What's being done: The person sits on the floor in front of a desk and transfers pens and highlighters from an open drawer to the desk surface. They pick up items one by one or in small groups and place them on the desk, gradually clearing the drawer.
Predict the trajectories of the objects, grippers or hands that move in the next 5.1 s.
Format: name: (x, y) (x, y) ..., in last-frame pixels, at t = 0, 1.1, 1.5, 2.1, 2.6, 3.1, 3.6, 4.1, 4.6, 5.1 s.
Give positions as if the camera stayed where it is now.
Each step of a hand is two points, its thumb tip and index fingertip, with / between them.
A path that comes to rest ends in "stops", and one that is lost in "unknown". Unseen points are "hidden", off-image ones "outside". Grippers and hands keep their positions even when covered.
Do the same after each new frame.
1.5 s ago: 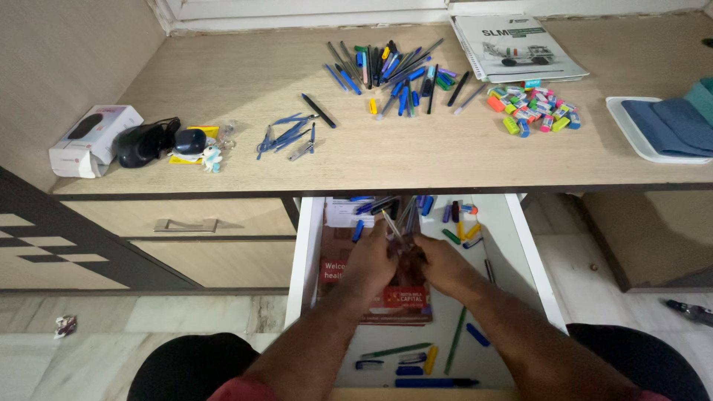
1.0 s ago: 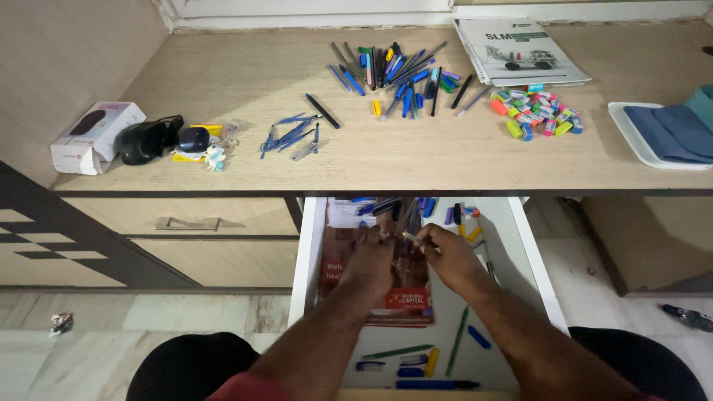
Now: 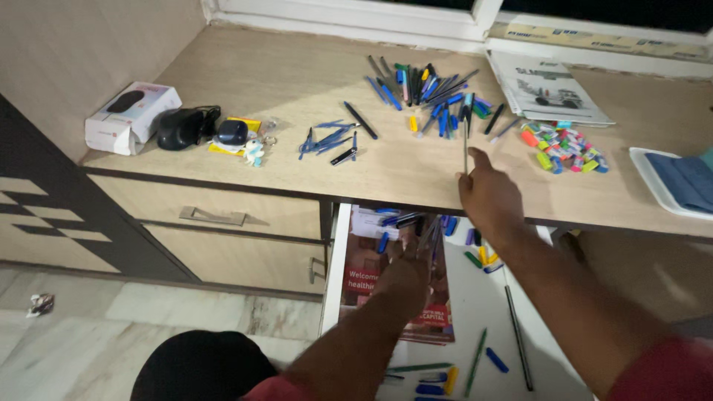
clear grey pen: (466, 147) (440, 118) (450, 121) stops
yellow pen with blue tip: hidden hidden hidden hidden hidden hidden (438, 272) (477, 247) (470, 214) (449, 136)
left hand: (428, 291)/(422, 247) (433, 285)/(428, 242) (427, 283)/(417, 250) (415, 285)/(422, 260) (399, 289)/(418, 260) (411, 286)/(412, 270) (437, 270)/(442, 263) (437, 237)/(448, 207) (417, 252)/(440, 196) (434, 256)/(439, 192)
right hand: (462, 177)/(472, 151) (442, 138)/(440, 128) (441, 159)/(449, 136) (453, 273)/(448, 241) (463, 283)/(465, 262) (450, 287)/(445, 268) (445, 287)/(445, 262) (473, 250)/(477, 239) (477, 222)/(477, 215) (449, 158)/(447, 142)

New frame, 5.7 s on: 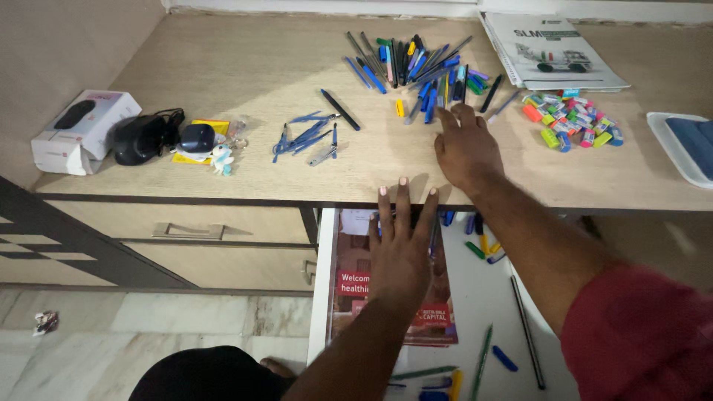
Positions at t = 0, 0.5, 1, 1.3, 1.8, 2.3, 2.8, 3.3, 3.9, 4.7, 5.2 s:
blue pen cap: hidden hidden hidden hidden (382, 241) (392, 234) (403, 225) (417, 215) (400, 127) (397, 97) (393, 107)
left hand: (429, 262)/(435, 190) (429, 254)/(430, 197) (417, 249)/(428, 219) (413, 262)/(425, 232) (393, 271)/(390, 238) (396, 272)/(401, 264) (398, 261)/(403, 233) (422, 241)/(428, 223) (406, 155)/(410, 118) (414, 127)/(406, 91) (431, 168)/(439, 158)
right hand: (439, 142)/(440, 111) (442, 208)/(439, 178) (437, 280)/(435, 256) (447, 274)/(442, 260) (439, 276)/(439, 266) (437, 280)/(439, 273) (440, 281)/(436, 270) (435, 287)/(427, 274) (415, 293)/(413, 286) (411, 301)/(405, 290) (409, 294)/(402, 288)

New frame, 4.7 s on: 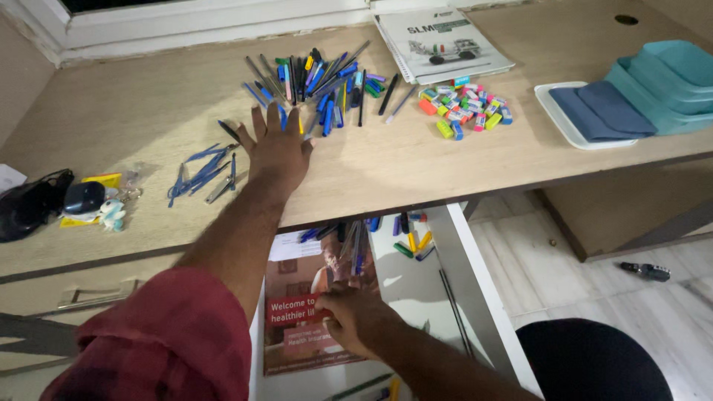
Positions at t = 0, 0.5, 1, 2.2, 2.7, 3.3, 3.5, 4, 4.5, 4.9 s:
thin pale yellow pen: hidden hidden hidden hidden (343, 246) (323, 254) (321, 260) (326, 271) (333, 288) (272, 138)
left hand: (309, 145)/(292, 110) (302, 192)/(308, 180) (322, 306)/(319, 258) (335, 286)/(346, 250) (336, 280)/(346, 252) (310, 275)/(313, 267) (307, 284)/(305, 268) (327, 308)/(330, 309) (342, 291)/(347, 266) (315, 175)/(283, 124)
right hand: (325, 325)/(321, 314) (329, 316)/(325, 310) (358, 297)/(351, 283) (362, 296)/(352, 266) (359, 297)/(353, 265) (351, 300)/(355, 270) (358, 303)/(355, 271) (349, 311)/(350, 280) stops

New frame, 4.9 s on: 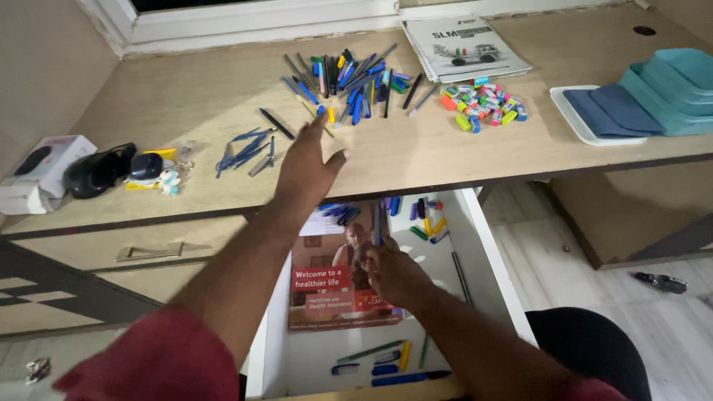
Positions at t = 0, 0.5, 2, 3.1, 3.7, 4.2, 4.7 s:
left hand: (349, 153)/(325, 107) (347, 143)/(317, 113) (367, 268)/(375, 244) (350, 284)/(359, 244) (351, 278)/(358, 234) (357, 278)/(364, 250) (352, 282)/(360, 241)
right hand: (372, 278)/(373, 256) (370, 275)/(367, 246) (382, 268)/(377, 244) (377, 276)/(371, 247) (388, 271)/(376, 240) (388, 271)/(377, 237) (387, 284)/(374, 241)

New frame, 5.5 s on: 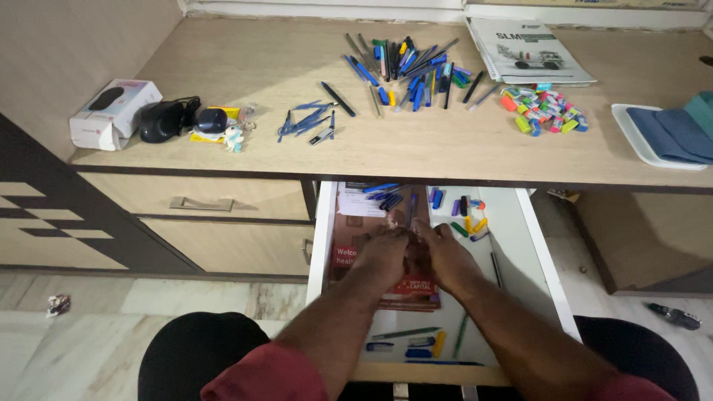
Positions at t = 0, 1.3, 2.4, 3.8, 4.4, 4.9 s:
clear pen with dark blue ends: hidden (440, 251) (439, 129) (429, 111) stops
translucent purple pen: (412, 208) (406, 221) (404, 221) (406, 215) (393, 215) (403, 219)
left hand: (397, 260)/(406, 242) (391, 259)/(410, 240) (394, 264)/(401, 235) (399, 259)/(399, 233) (390, 257)/(390, 237) (380, 267)/(385, 243)
right hand: (430, 257)/(419, 221) (431, 259)/(436, 250) (440, 157)/(438, 142) (409, 143)/(418, 120) (411, 221)/(408, 184) (415, 260)/(399, 227)

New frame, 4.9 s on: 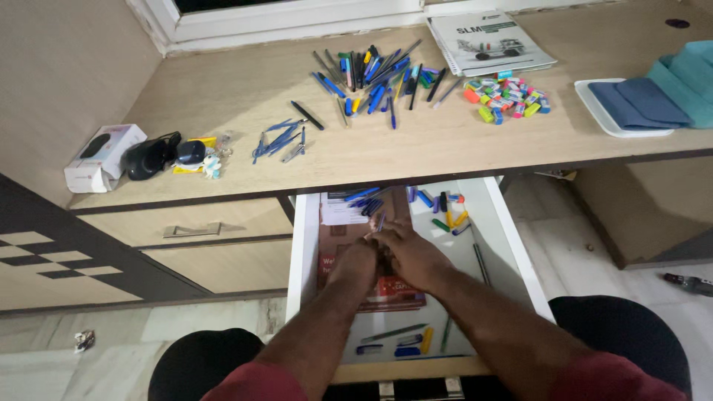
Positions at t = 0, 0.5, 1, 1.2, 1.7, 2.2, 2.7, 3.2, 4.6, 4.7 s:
translucent purple pen: (380, 225) (384, 237) (366, 226) (374, 199) (353, 127) (355, 110) (356, 94) (363, 89) (358, 113) (358, 113)
left hand: (365, 272)/(369, 250) (370, 262)/(372, 258) (363, 254)/(364, 254) (375, 235)/(382, 230) (364, 148)/(363, 135) (365, 134)/(357, 119) (365, 129)/(356, 112) (376, 122)/(362, 101) (364, 285)/(367, 243) (366, 281)/(367, 243)
right hand: (395, 262)/(377, 232) (406, 258)/(393, 236) (407, 243)/(405, 220) (396, 249)/(399, 232) (400, 246)/(396, 238) (393, 245)/(392, 239) (389, 243)/(387, 241) (389, 247)/(389, 245) (413, 247)/(408, 231) (407, 244)/(399, 228)

